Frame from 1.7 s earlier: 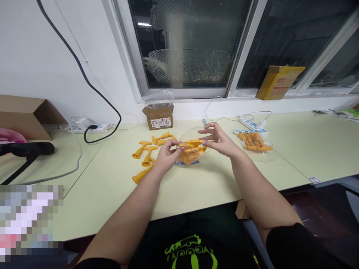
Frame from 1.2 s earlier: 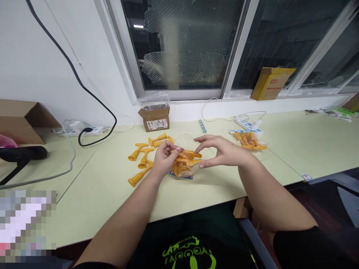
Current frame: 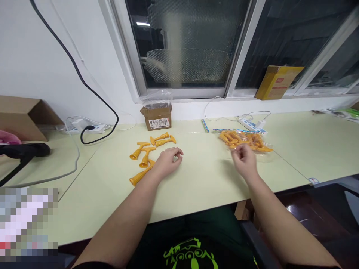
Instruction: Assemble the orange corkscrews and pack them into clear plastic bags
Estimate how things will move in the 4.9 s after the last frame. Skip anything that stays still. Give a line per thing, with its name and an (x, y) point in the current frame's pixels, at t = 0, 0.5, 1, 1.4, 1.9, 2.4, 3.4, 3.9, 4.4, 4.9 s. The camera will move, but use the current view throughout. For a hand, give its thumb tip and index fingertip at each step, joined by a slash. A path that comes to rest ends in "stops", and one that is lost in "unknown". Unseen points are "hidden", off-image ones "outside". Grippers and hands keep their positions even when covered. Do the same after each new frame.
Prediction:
clear plastic bag with blue header: (196, 129) (196, 129) (204, 135) (192, 145) (185, 148) (184, 150) (193, 149) (188, 144) (191, 143) (192, 142)
left hand: (181, 158)/(182, 157) (182, 165)/(185, 164) (175, 156)/(177, 150) (175, 151)/(170, 137) (177, 152)/(179, 152) (178, 153)/(179, 155) (187, 164)/(191, 160) (190, 162)/(193, 163) (165, 145)/(166, 140) (165, 144)/(163, 142)
right hand: (232, 151)/(236, 152) (192, 140)/(191, 135) (204, 138)/(202, 138) (206, 143)/(205, 145) (202, 142)/(201, 144) (198, 155)/(196, 158) (193, 171)/(190, 158) (188, 160)/(187, 152) (187, 148)/(187, 143) (196, 163)/(191, 158)

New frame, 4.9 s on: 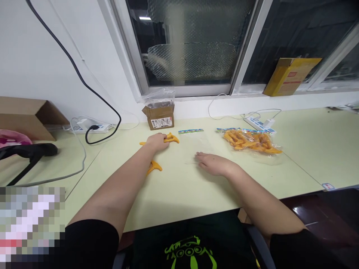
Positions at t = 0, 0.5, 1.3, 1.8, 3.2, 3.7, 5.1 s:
clear plastic bag with blue header: (195, 145) (195, 145) (195, 145) (195, 145) (191, 142) (189, 145) (176, 144)
pair of orange corkscrews: (169, 138) (181, 153) (181, 149) (183, 151) (211, 151) (198, 159) (193, 145)
left hand: (168, 144)/(166, 142) (182, 151)/(180, 156) (178, 148)/(176, 145) (184, 151)/(180, 149) (189, 156)/(189, 158) (183, 150)/(184, 152) (189, 155)/(186, 153)
right hand: (199, 164)/(193, 158) (195, 159)/(192, 139) (194, 155)/(195, 152) (193, 156)/(192, 153) (219, 156)/(227, 152) (208, 161)/(211, 153) (202, 151)/(197, 145)

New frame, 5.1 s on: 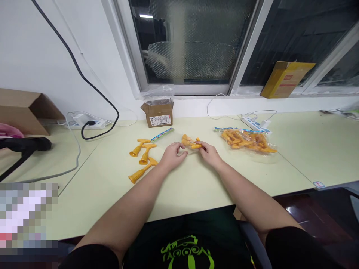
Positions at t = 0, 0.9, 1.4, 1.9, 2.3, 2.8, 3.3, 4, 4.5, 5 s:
clear plastic bag with blue header: (174, 141) (172, 140) (172, 140) (165, 146) (167, 148) (168, 143) (175, 145) (178, 148) (181, 151) (176, 155)
pair of orange corkscrews: (191, 143) (187, 147) (186, 148) (187, 149) (188, 151) (184, 151) (181, 148) (183, 151) (182, 149) (180, 155)
left hand: (187, 152)/(184, 151) (183, 151)/(183, 152) (183, 148)/(184, 149) (183, 146)/(185, 145) (182, 144)/(183, 144) (185, 158)/(186, 156) (179, 149)/(181, 149) (181, 143)/(181, 141) (181, 142)/(184, 135) (184, 143)/(191, 136)
right hand: (200, 149)/(195, 143) (194, 147)/(198, 143) (188, 153)/(194, 150) (194, 153)/(193, 150) (197, 152)/(199, 146) (194, 154)/(195, 150) (192, 148)/(196, 147) unknown

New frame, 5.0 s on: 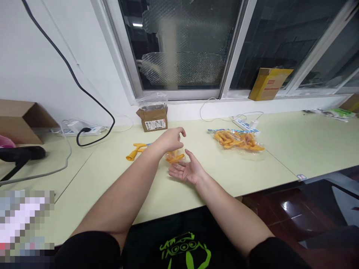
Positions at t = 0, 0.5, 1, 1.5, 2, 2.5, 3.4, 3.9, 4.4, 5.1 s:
clear plastic bag with blue header: (171, 156) (171, 155) (173, 156) (175, 157) (183, 151) (185, 155) (182, 158) (182, 158) (183, 159) (180, 158)
pair of orange corkscrews: (174, 157) (178, 152) (180, 153) (180, 154) (181, 149) (178, 154) stops
orange T-shaped corkscrew: (142, 158) (142, 158) (142, 158) (142, 158) (142, 158) (142, 158) (143, 154) (188, 163) (206, 156) (179, 160)
orange T-shaped corkscrew: (137, 174) (137, 174) (137, 174) (137, 174) (137, 174) (137, 174) (137, 174) (137, 174) (137, 174) (147, 167)
left hand: (179, 146)/(185, 138) (172, 145)/(177, 137) (177, 154)/(180, 142) (178, 155)/(182, 144) (174, 157)/(177, 147) (169, 158)/(172, 159) (141, 160)/(141, 155) (182, 167)/(181, 158) (156, 169)/(157, 159) (151, 170)/(154, 161)
right hand: (185, 152)/(178, 160) (186, 158)/(190, 153) (183, 159)/(187, 154) (185, 158)/(184, 160) (198, 154)/(200, 155) (206, 154)/(208, 155) (211, 149)/(212, 152) (203, 159)/(202, 149) (215, 154)/(221, 151) (189, 161)/(193, 158)

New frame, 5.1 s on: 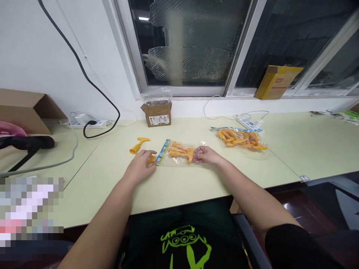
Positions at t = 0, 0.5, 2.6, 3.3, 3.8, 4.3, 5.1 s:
clear plastic bag with blue header: (182, 154) (184, 155) (178, 158) (172, 158) (177, 162) (176, 158) (175, 160)
orange T-shaped corkscrew: (150, 159) (154, 157) (173, 160) (173, 160) hidden hidden hidden
orange T-shaped corkscrew: (138, 146) (138, 146) (138, 146) (139, 143) (185, 164) (213, 155) (181, 162)
left hand: (154, 164)/(157, 155) (155, 160)/(155, 153) (200, 161)/(204, 158) (136, 150)/(135, 145) (179, 159)/(184, 154) (161, 150)/(158, 144) (167, 153)/(167, 148)
right hand: (191, 157)/(195, 154) (207, 147)/(205, 145) (192, 153)/(193, 153) (190, 150)/(194, 148) (193, 149)/(191, 144) (216, 146)/(222, 143) (191, 161)/(192, 156)

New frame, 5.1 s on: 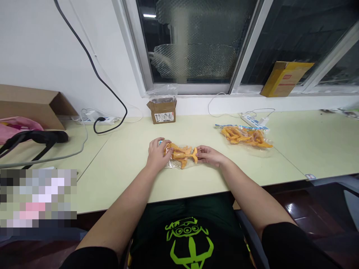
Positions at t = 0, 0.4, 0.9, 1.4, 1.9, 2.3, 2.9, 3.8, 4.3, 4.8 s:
clear plastic bag with blue header: (179, 155) (172, 154) (172, 151) (179, 145) (180, 146) (194, 144) (211, 133) (214, 130) (206, 128) (178, 148)
orange T-shaped corkscrew: (186, 155) (193, 156) (194, 152) hidden hidden hidden hidden hidden hidden hidden
left hand: (171, 148)/(171, 143) (192, 156)/(189, 152) (192, 152)/(195, 151) (195, 154)/(199, 155) (193, 172)/(197, 159) (191, 177)/(199, 170) (193, 175)/(198, 168) (177, 150)/(175, 150) (178, 145)/(177, 143) (179, 146)/(174, 138)
right hand: (195, 156)/(196, 151) (194, 156)/(193, 151) (193, 156)/(193, 154) (188, 155)/(188, 155) (197, 156)/(196, 154) (191, 166)/(187, 154) (209, 145)/(207, 139) (215, 140)/(218, 133) (205, 137)/(206, 134) (190, 135)/(192, 135)

